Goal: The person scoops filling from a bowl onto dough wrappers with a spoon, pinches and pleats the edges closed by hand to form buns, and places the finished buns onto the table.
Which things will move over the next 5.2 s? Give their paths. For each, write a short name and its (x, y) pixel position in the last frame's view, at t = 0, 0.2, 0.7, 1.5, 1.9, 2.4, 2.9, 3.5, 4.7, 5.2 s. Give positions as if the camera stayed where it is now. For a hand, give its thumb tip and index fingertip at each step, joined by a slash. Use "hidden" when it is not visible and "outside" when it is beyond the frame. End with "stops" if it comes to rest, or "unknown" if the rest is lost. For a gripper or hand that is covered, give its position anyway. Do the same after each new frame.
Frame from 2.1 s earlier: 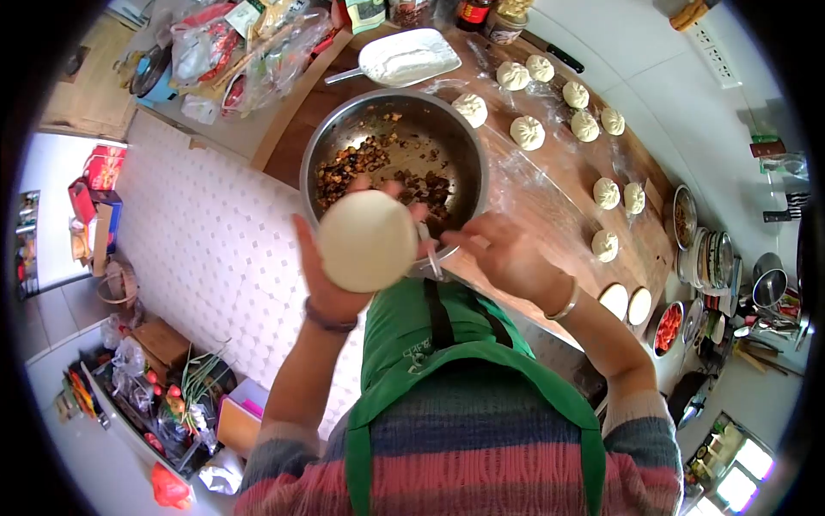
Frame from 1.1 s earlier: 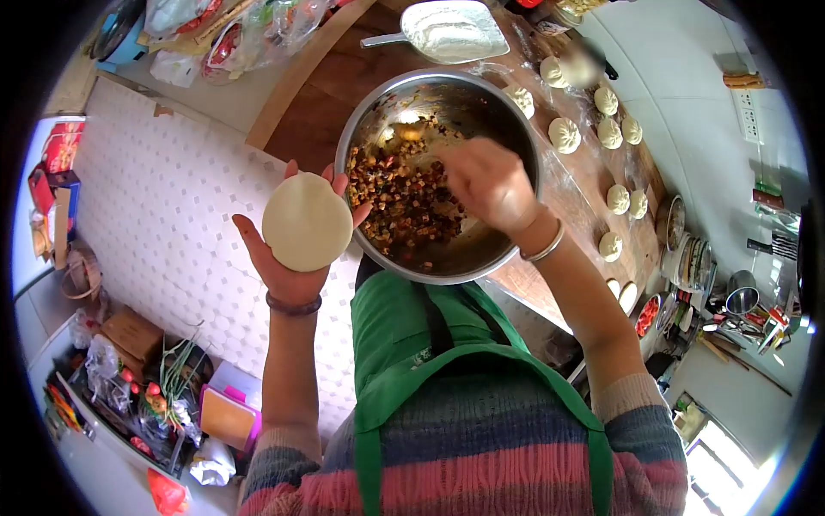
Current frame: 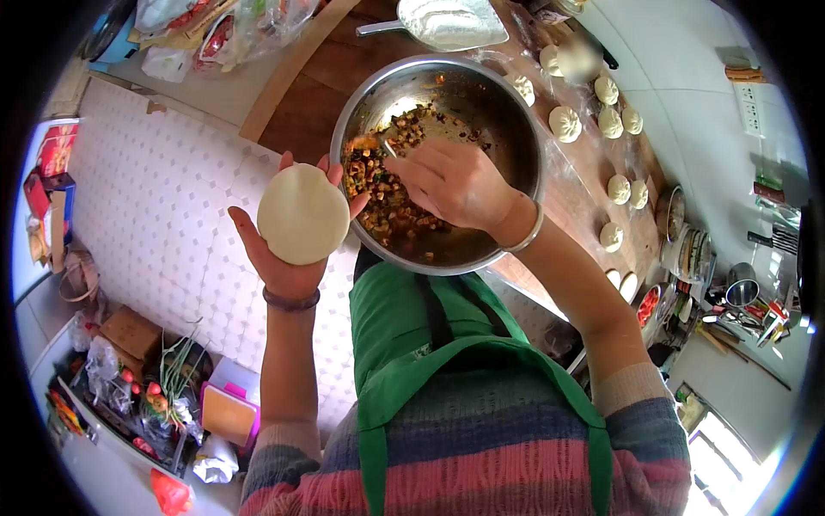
round dough wrapper / bun: (303, 213) (303, 213) (305, 214) (306, 215) (307, 216) (299, 219) (316, 207) (482, 164) (323, 159) (322, 160)
metal spoon: (387, 147) (420, 97) (425, 121) (398, 169) (457, 173) (438, 184) (480, 173) (525, 194) (454, 207) (440, 193)
right hand: (409, 178)/(399, 163) (439, 136)/(429, 121) (441, 138)/(428, 123) (428, 201)/(402, 182) (470, 182)/(460, 167) (463, 172)/(443, 177) (507, 162)/(484, 162) (524, 254)/(533, 231) (469, 206)/(455, 200) (466, 185)/(442, 186)

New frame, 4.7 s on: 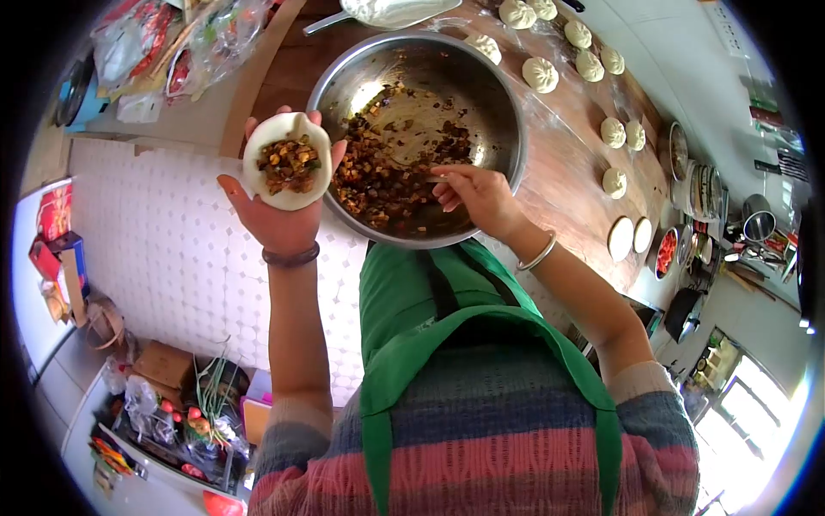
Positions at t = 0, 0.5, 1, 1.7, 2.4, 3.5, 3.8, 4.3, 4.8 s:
round dough wrapper / bun: (287, 161) (285, 163) (279, 169) (438, 118) (447, 128) (292, 136) (292, 154) (344, 147) (416, 131)
metal spoon: (432, 179) (413, 169) (442, 153) (519, 142) (559, 138) (490, 169) (435, 174) (514, 139) (542, 160)
left hand: (212, 186)/(252, 119) (208, 183)/(252, 118) (196, 192)/(246, 123) (370, 84)/(418, 57) (407, 89)/(434, 61) (244, 126)/(268, 77) (251, 145)/(280, 99) (303, 130)/(338, 96) (375, 99)/(405, 69)
right hand: (448, 175)/(434, 172) (440, 154)/(418, 161) (471, 137)/(446, 142) (507, 201)/(509, 170) (604, 157)/(568, 138) (497, 161)/(489, 152) (450, 163)/(435, 164) (563, 137)/(533, 128) (544, 186)/(537, 163)

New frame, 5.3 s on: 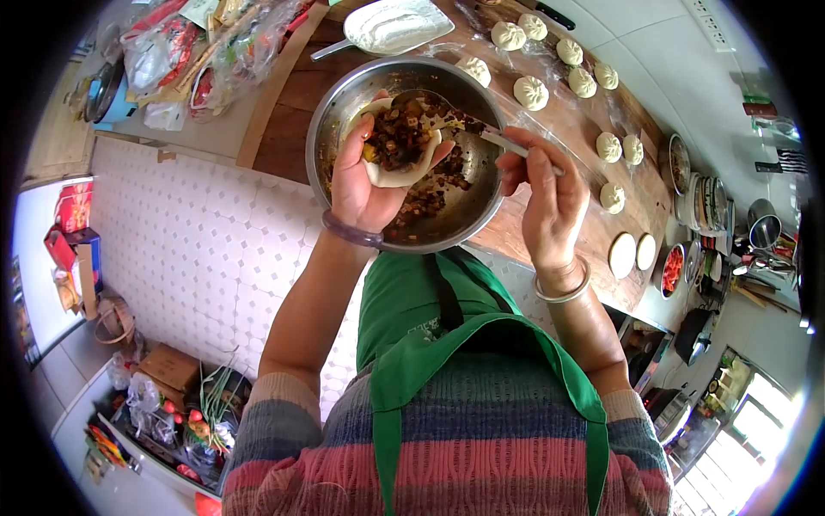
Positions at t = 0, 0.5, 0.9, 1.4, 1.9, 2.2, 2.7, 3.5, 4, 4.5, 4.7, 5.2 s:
round dough wrapper / bun: (396, 143) (389, 153) (388, 153) (423, 159) (430, 168) (448, 177) (454, 178) (491, 187) (500, 192) (493, 182) stops
metal spoon: (480, 130) (505, 130) (450, 205) (489, 233) stops
left hand: (367, 117)/(388, 91) (359, 129)/(383, 103) (366, 131)/(381, 101) (392, 130)/(415, 107) (407, 138)/(429, 117) (417, 145)/(446, 123) (429, 145)/(460, 127) (480, 153)/(506, 138) (495, 159)/(518, 148) (492, 151)/(507, 148) (499, 155)/(512, 152) (508, 159)/(516, 157)
right hand: (531, 152)/(511, 136) (568, 147)/(542, 136) (471, 247)/(460, 227) (448, 229)/(458, 156) (523, 189)/(524, 130) (506, 195)/(514, 137) (534, 193)/(530, 158) (527, 197)/(528, 185) (540, 194)/(538, 183) (534, 191)/(530, 178) (533, 186)/(531, 173) (529, 183)/(530, 170)

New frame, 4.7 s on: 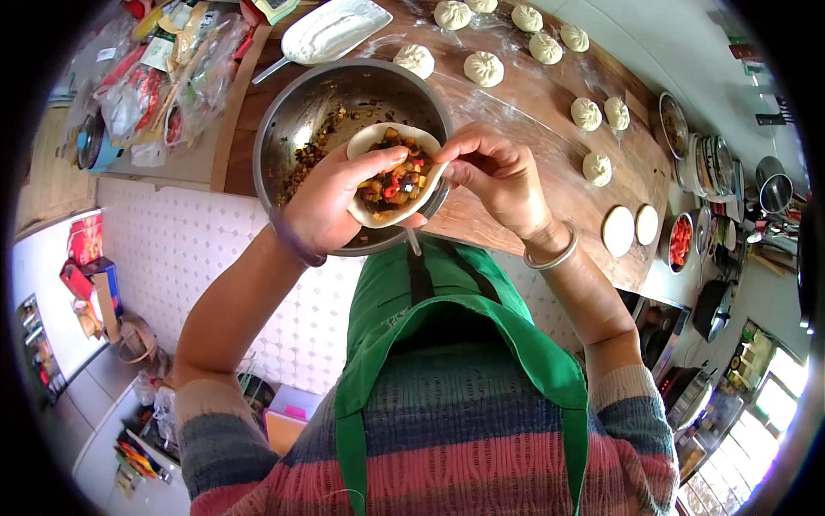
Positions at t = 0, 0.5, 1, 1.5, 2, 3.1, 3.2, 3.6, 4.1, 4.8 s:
round dough wrapper / bun: (394, 174) (391, 171) (393, 171) (395, 180) (399, 177) (409, 149) (406, 153) (409, 128) (404, 137) (408, 147)
left hand: (392, 148)/(419, 139) (403, 149)/(422, 143) (404, 155)/(423, 147) (413, 162)/(429, 157) (413, 168)/(428, 158) (406, 94)/(420, 134) (402, 90)/(417, 130) (389, 88)/(419, 98) (415, 124)/(428, 119) (416, 127)/(434, 124)
right hand: (444, 171)/(437, 158) (439, 170)/(436, 155) (441, 179)/(435, 164) (439, 177)/(434, 161) (439, 170)/(435, 156) (449, 152)/(452, 144) (444, 154)/(447, 146) (444, 140)/(449, 136) (437, 151)/(438, 139) (442, 148)/(440, 130)

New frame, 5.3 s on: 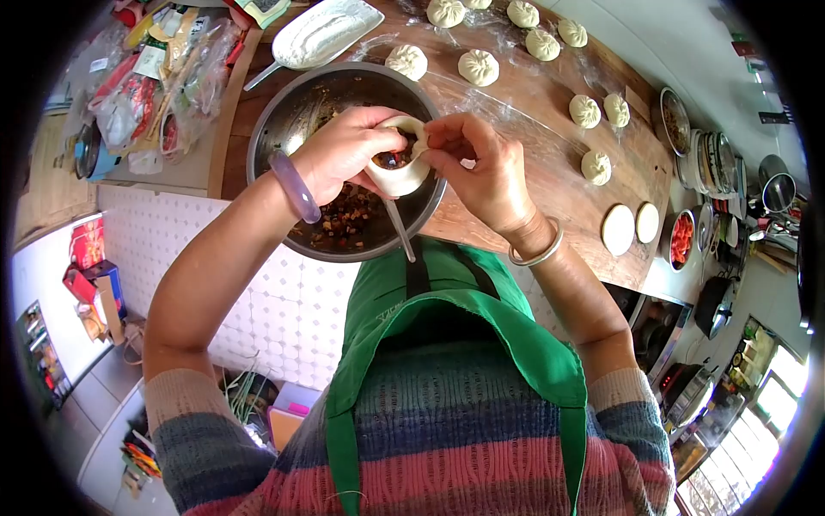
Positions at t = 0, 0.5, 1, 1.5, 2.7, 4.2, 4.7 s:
round dough wrapper / bun: (398, 156) (407, 147) (406, 168) (410, 158) (422, 146) (426, 136) (427, 153)
left hand: (403, 140)/(423, 131) (411, 118)/(432, 115) (420, 147)/(435, 144) (417, 141)/(440, 131) (423, 80)/(442, 120) (388, 47)/(461, 95) (432, 51)/(469, 126)
right hand: (429, 154)/(429, 143) (439, 148)/(443, 137) (432, 162)/(434, 149) (435, 156)/(438, 142) (443, 150)/(445, 138) (454, 146)/(461, 131) (463, 170)/(468, 157)

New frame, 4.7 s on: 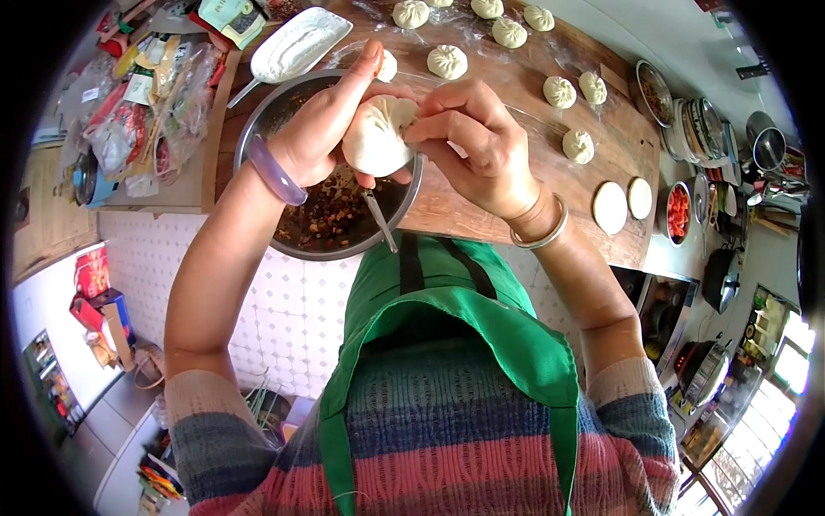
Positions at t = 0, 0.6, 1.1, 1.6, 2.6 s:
round dough wrapper / bun: (380, 134) (391, 103) (420, 152) (500, 166) (520, 155)
left hand: (368, 41)/(423, 107) (307, 37)/(405, 42) (390, 53)/(459, 112) (471, 86)/(525, 125) (506, 151)/(485, 125)
right hand: (417, 146)/(416, 130) (429, 96)/(431, 93) (458, 156)/(448, 142) (520, 215)/(515, 165) (537, 170)/(538, 150)

